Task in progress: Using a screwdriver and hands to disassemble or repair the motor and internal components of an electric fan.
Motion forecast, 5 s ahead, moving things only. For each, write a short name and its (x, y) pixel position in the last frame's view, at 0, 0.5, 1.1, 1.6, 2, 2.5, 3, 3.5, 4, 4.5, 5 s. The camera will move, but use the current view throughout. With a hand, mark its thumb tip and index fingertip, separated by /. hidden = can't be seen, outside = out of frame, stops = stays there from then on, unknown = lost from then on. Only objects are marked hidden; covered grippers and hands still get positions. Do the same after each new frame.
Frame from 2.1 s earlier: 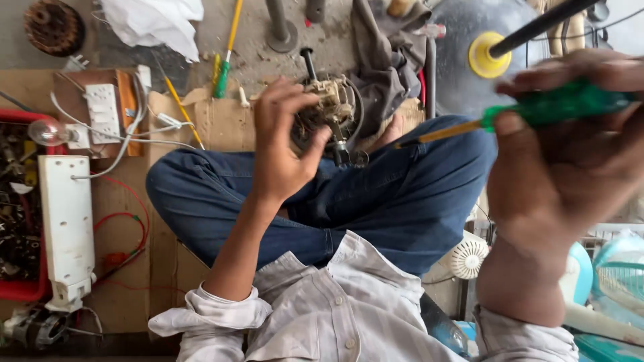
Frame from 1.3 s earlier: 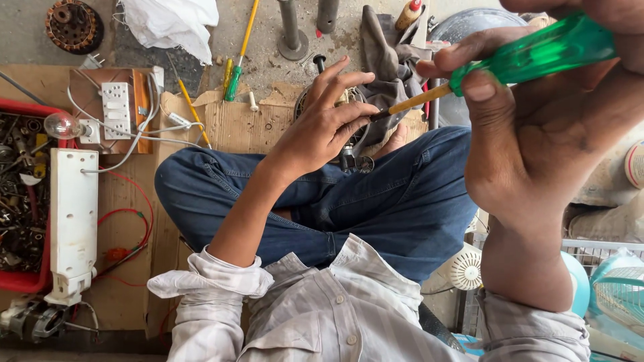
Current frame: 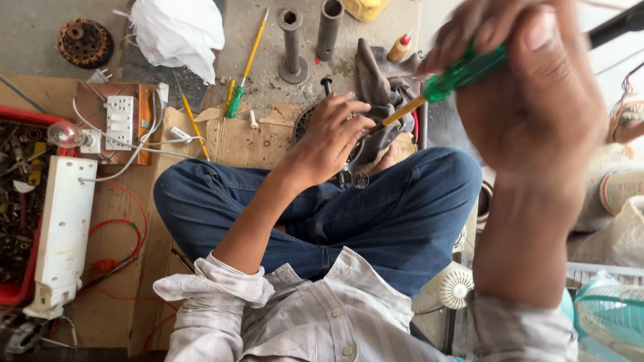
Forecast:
long screwdriver with green handle and yellow shaft: (425, 97) (433, 77) (416, 106) (421, 123) (415, 127) (408, 137) (419, 117) (413, 126) (418, 130) (408, 116) (414, 104)
left hand: (360, 132)/(371, 121) (361, 129)/(367, 120) (363, 138)/(369, 131) (362, 137)/(367, 131) (361, 141)/(365, 132) (364, 146)/(366, 132) (353, 153)/(364, 126) (349, 144)/(360, 132) (349, 143)/(361, 134) (354, 148)/(361, 133) (352, 149)/(363, 130)
right hand: (552, 9)/(498, 65) (517, 6)/(495, 59) outside/(506, 45) (567, 9)/(521, 73) (524, 45)/(483, 78) (510, 25)/(493, 95) (511, 42)/(467, 83) (465, 78)/(453, 43) (467, 85)/(466, 54) (459, 77)/(465, 26) (409, 108)/(460, 47)

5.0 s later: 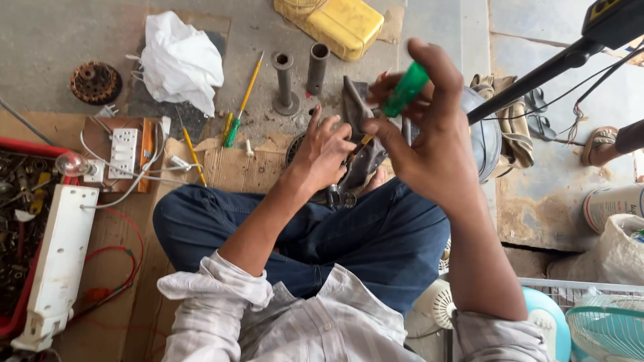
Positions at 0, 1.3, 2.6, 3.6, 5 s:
right hand: (382, 121)/(412, 71) (376, 117)/(460, 68) (443, 37)/(440, 91) (426, 52)/(422, 101) (418, 68)/(416, 46)

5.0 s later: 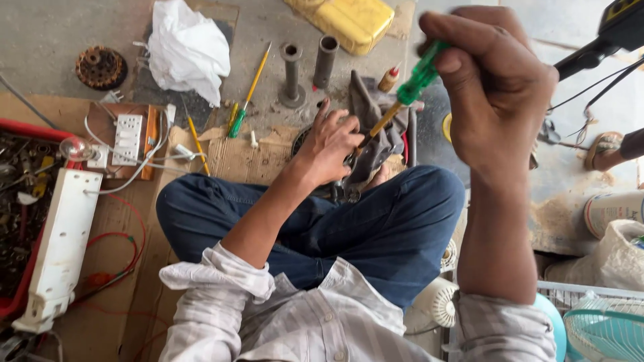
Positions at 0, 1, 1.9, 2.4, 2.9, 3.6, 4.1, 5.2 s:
left hand: (346, 171)/(357, 146) (343, 165)/(353, 146) (341, 164)/(353, 145) (341, 165)/(353, 143) (339, 167)/(353, 145) (340, 166)/(353, 145) (341, 169)/(354, 147) (339, 157)/(352, 150)
right hand: (441, 47)/(440, 24) (434, 65)/(441, 28) (456, 51)/(451, 23) (441, 58)/(431, 30) (444, 59)/(443, 36) (443, 67)/(439, 48) (440, 56)/(437, 30) (402, 110)/(459, 47)

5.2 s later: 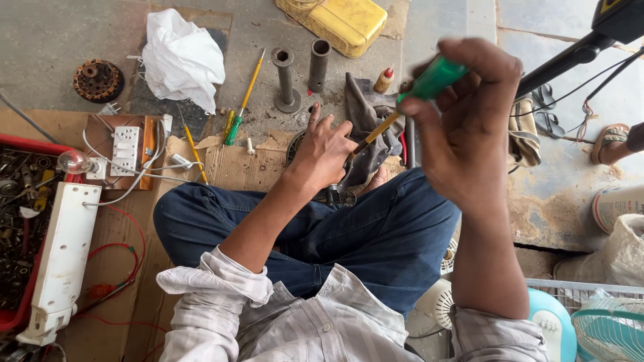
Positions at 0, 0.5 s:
long screwdriver with green handle and yellow shaft: (399, 111) (484, 118)
right hand: (398, 113)/(452, 48) (459, 124)/(560, 95)

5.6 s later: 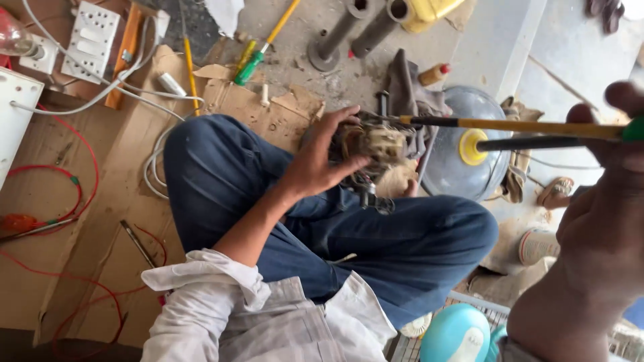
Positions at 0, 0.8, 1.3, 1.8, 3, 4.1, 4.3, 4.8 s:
long screwdriver with green handle and yellow shaft: (616, 132) hidden hidden (518, 117) (493, 92) (454, 35) (459, 21) (481, 25)
electric fan motor assembly: (370, 149) (366, 141) (369, 139) (370, 143) (373, 140) (361, 134) stops
left hand: (364, 152)/(356, 109) (367, 158)/(362, 102) (371, 158)/(368, 108) (371, 160)/(367, 112) (374, 165)/(365, 102) (364, 156)/(351, 111) stops

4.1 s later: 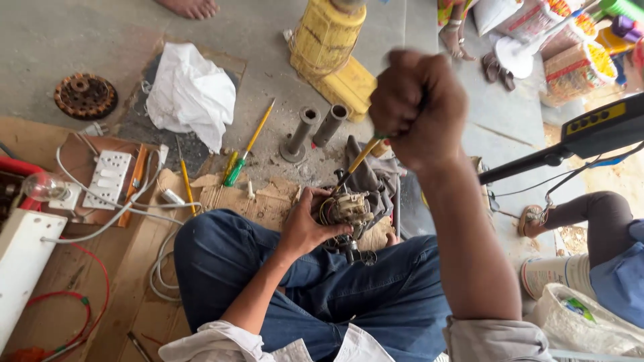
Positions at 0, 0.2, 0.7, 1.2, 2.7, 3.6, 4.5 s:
long screwdriver with green handle and yellow shaft: (375, 141) (371, 138) (388, 134) (395, 145) (403, 146) (405, 152) (415, 140)
right hand: (432, 54)/(423, 84) (416, 68)/(405, 98) (437, 73)/(431, 112) (435, 90)/(414, 91) (432, 116)/(413, 92) (483, 87)/(457, 133) (462, 95)/(438, 131)

